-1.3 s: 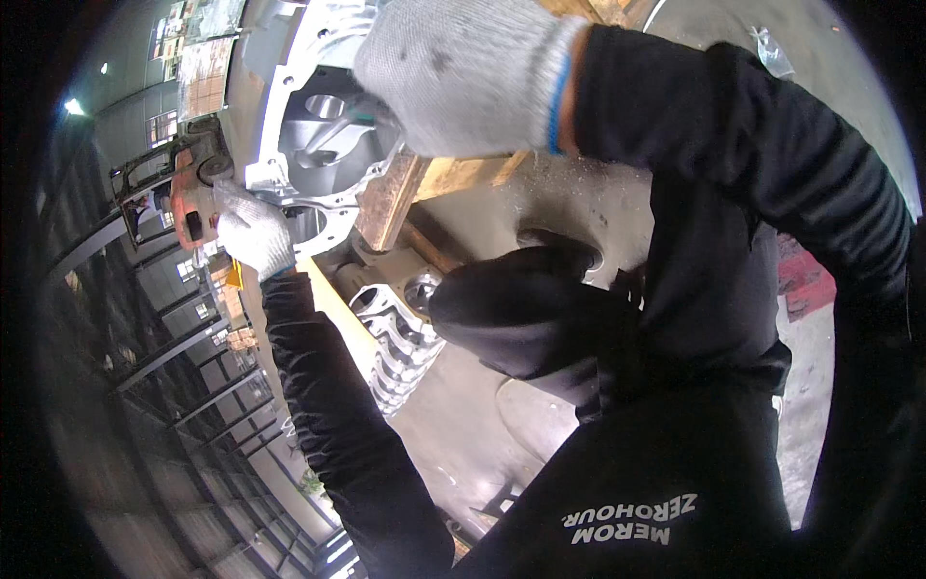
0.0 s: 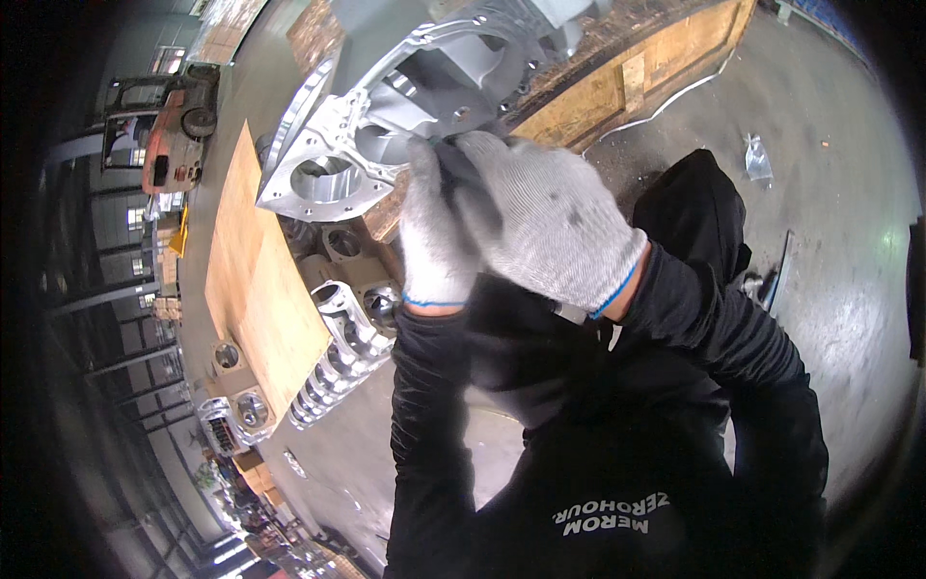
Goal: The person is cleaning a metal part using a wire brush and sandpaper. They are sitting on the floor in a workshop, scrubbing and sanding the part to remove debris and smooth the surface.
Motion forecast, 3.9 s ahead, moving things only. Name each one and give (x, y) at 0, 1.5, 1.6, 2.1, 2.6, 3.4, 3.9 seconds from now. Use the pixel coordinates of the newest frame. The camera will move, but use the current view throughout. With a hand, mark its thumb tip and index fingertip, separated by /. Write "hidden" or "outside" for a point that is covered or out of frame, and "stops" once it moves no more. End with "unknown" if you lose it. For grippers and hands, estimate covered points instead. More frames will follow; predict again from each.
metal file with green-black handle: (434, 149) (392, 147) (414, 146) (380, 163) (420, 126) (435, 168) (437, 161)
left hand: (408, 141)/(454, 121) (357, 163)/(381, 168) (299, 163)/(311, 161) (277, 126)/(277, 131) (285, 99)/(293, 128) (428, 159)/(467, 165) (431, 153)/(472, 169)
right hand: (467, 194)/(466, 149) (416, 199)/(404, 189) (414, 212)/(404, 207) (406, 180)/(400, 186) (436, 156)/(426, 168) (446, 193)/(453, 205) (447, 169)/(444, 183)

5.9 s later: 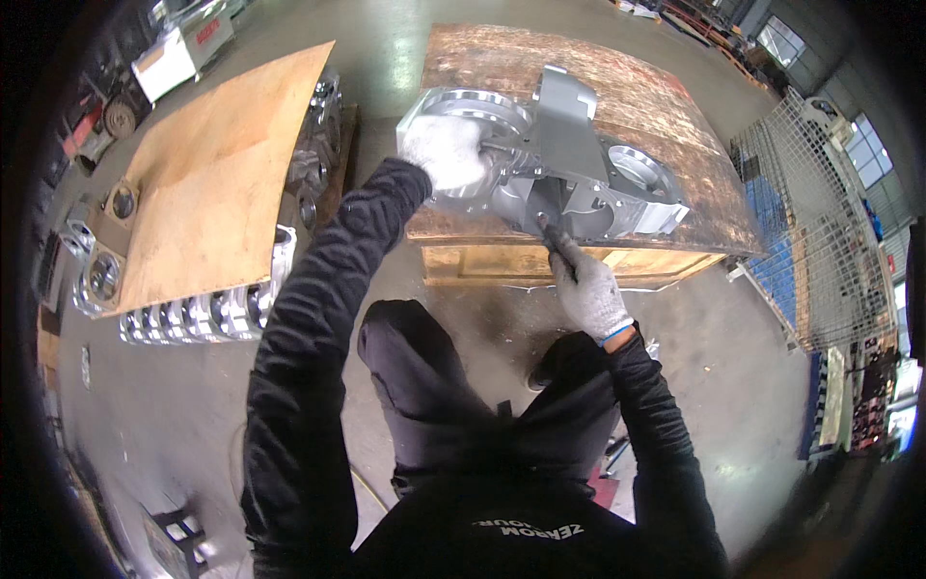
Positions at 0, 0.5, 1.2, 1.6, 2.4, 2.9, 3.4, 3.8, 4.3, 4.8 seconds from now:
machined aluminum housing: (547, 166) (547, 183) (537, 185) (546, 188) (539, 184) (539, 180) (540, 180) (543, 181) (545, 181) (550, 178)
metal file with green-black handle: (544, 223) (544, 253) (540, 244) (544, 247) (559, 261) (576, 259) (573, 254) (572, 266) (537, 264) (560, 262)
left hand: (485, 158)/(470, 149) (492, 167)/(482, 150) (486, 162)/(469, 143) (488, 162)/(480, 141) (483, 159)/(484, 136) (479, 154)/(471, 140) (484, 155)/(466, 146) (490, 154)/(467, 149) (485, 152)/(475, 144) (492, 156)/(484, 142)
right hand: (557, 260)/(555, 234) (555, 288)/(552, 256) (552, 271)/(551, 267) (553, 272)/(550, 266) (570, 282)/(560, 280) (591, 266)/(583, 281) (584, 259)/(581, 282) (589, 271)/(585, 296) (546, 290)/(542, 269) (568, 287)/(578, 258)

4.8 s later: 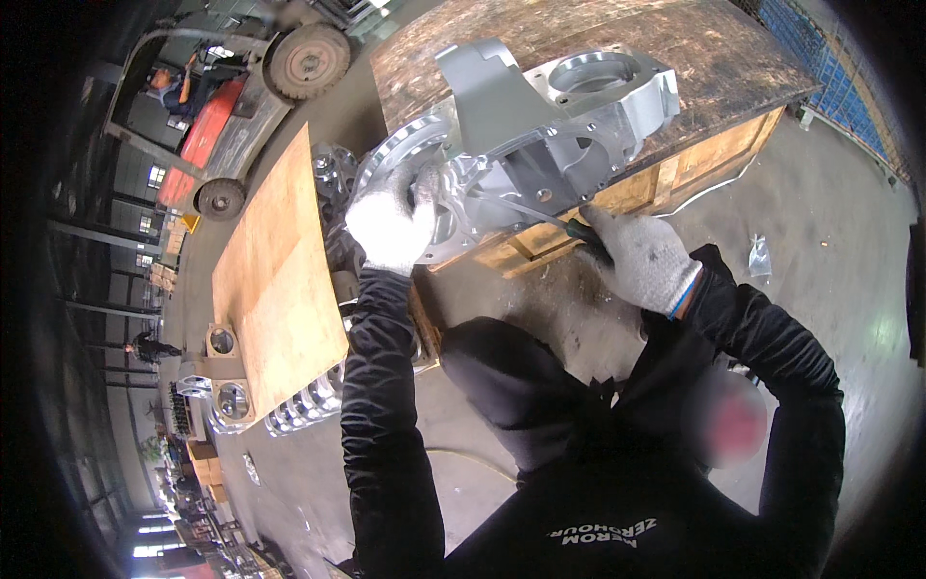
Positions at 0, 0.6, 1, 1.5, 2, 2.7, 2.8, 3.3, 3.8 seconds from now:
machined aluminum housing: (518, 142) (519, 140) (516, 143) (513, 140) (502, 150) (510, 147) (504, 151) (489, 153) (507, 129)
metal file with green-black handle: (570, 227) (565, 203) (548, 198) (552, 185) (558, 169) (572, 168) (546, 198) (548, 185) (510, 167)
left hand: (428, 173)/(419, 162) (431, 167)/(422, 164) (432, 166)/(420, 160) (429, 164)/(418, 163) (430, 175)/(418, 168) (425, 163)/(416, 170) (422, 162)/(414, 172) (397, 152)/(387, 170) (392, 173)/(388, 182)
right hand: (590, 251)/(590, 211) (590, 217)/(600, 210) (571, 200)/(579, 190) (575, 194)/(593, 185) (569, 182)/(593, 171) (578, 183)/(601, 175) (571, 192)/(589, 180) (579, 196)/(576, 178) (526, 205)/(525, 199)

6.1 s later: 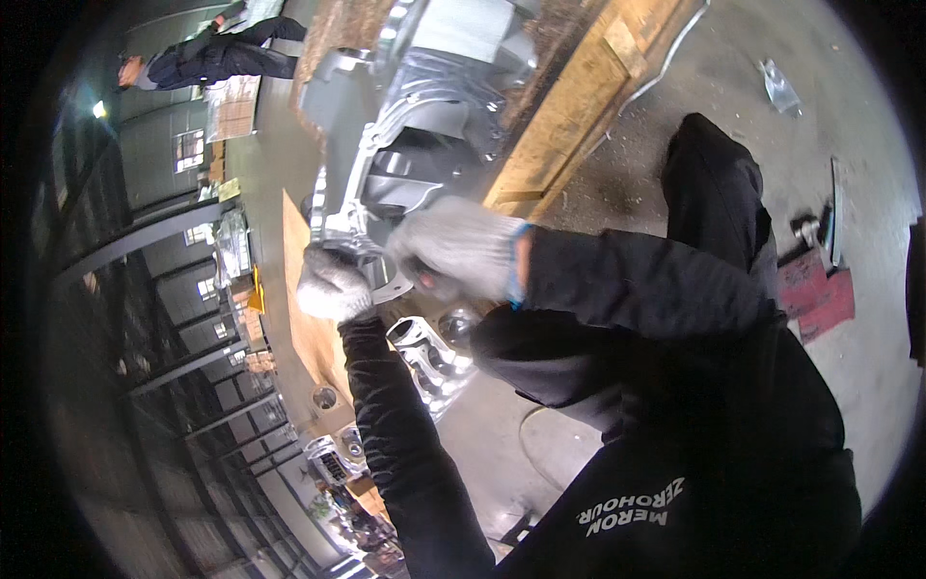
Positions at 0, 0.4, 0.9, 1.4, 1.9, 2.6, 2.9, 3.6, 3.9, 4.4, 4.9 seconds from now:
machined aluminum housing: (398, 145) (413, 144) (412, 136) (406, 141) (406, 143) (427, 143) (443, 132) (439, 105) (436, 111) (433, 113) (429, 112)
metal file with green-black handle: (388, 255) (431, 246) (399, 243) (451, 264) (386, 260) (433, 241) (480, 237) (474, 232) (505, 217) (492, 212) (456, 205)
left hand: (315, 245)/(326, 249) (315, 256)/(307, 255) (318, 243)/(326, 248) (306, 246)/(315, 255) (311, 240)/(328, 243) (336, 228)/(351, 232) (341, 220)/(343, 220) (363, 200)/(358, 197) (356, 205)/(355, 201) (359, 209)/(348, 207) (356, 205)/(342, 197)
right hand: (420, 274)/(424, 281) (426, 269)/(426, 272) (412, 256)/(402, 240) (463, 307)/(486, 337) (393, 247)/(403, 272) (465, 233)/(460, 247) (511, 218)/(492, 245) (500, 224)/(492, 239) (521, 233)/(532, 229) (526, 246)/(503, 213) (472, 228)/(464, 202)

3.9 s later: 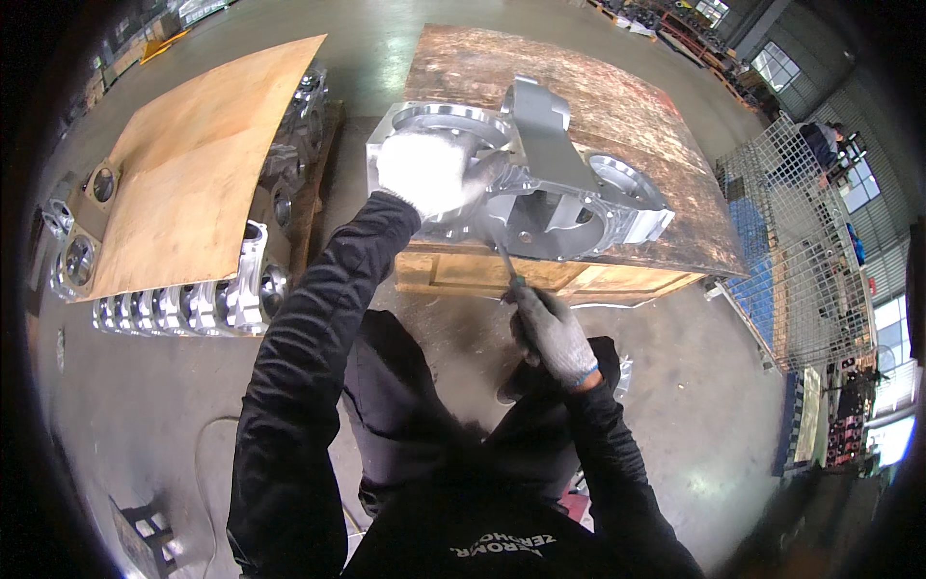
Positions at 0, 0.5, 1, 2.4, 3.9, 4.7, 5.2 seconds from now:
machined aluminum housing: (528, 188) (528, 187) (527, 183) (467, 144) (491, 177) (494, 156) (547, 171)
metal file with green-black handle: (515, 279) (516, 272) (492, 240) (555, 485) hidden hidden hidden
blue-handled deburring tool: hidden hidden hidden hidden (670, 162) (657, 153) (528, 284)
left hand: (494, 162)/(466, 149) (489, 165)/(466, 147) (490, 160)/(477, 140) (418, 107)/(417, 89) (406, 139)/(420, 149) (397, 135)/(407, 142) (438, 147)/(430, 152)
right hand: (521, 297)/(510, 301) (513, 306)/(518, 276) (502, 262)/(499, 243) (557, 486)/(569, 492) (629, 164)/(648, 149) (622, 161)/(643, 150) (521, 298)/(532, 264)

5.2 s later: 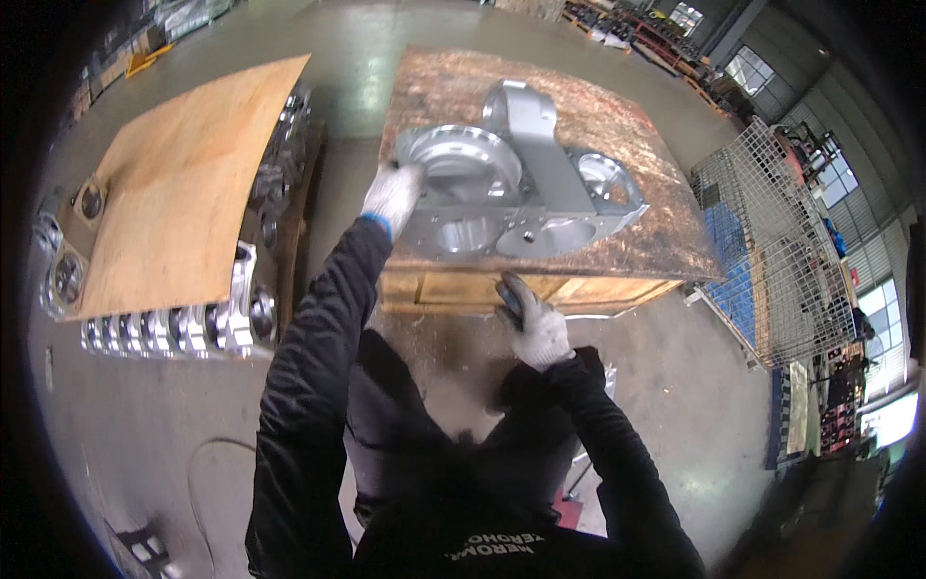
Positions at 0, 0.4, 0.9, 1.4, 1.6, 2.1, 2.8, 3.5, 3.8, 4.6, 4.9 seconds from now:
machined aluminum housing: (521, 188) (518, 186) (517, 189) (528, 183) (516, 176) (519, 189) (503, 191) (471, 189) (470, 180) (528, 193) (525, 202)
blue-handled deburring tool: (509, 297) (504, 273) (442, 281) (469, 283) (507, 266) (530, 282) (642, 209) (618, 164) (627, 182) (643, 237) (538, 293)
left hand: (418, 170)/(410, 174) (420, 173)/(407, 182) (429, 179)/(406, 178) (430, 170)/(409, 174) (420, 173)/(402, 175) (431, 175)/(418, 177) (413, 173)/(402, 179) (371, 156)/(387, 171) (371, 140)/(384, 168) (426, 256)/(409, 217) (422, 259)/(407, 227)
right hand: (502, 311)/(511, 278) (496, 273)/(514, 265) (432, 277)/(442, 287) (453, 249)/(456, 271) (488, 232)/(489, 253) (527, 263)/(517, 265) (616, 205)/(624, 196) (607, 163)/(612, 180) (621, 178)/(627, 193) (635, 227)/(637, 223) (522, 290)/(537, 267)

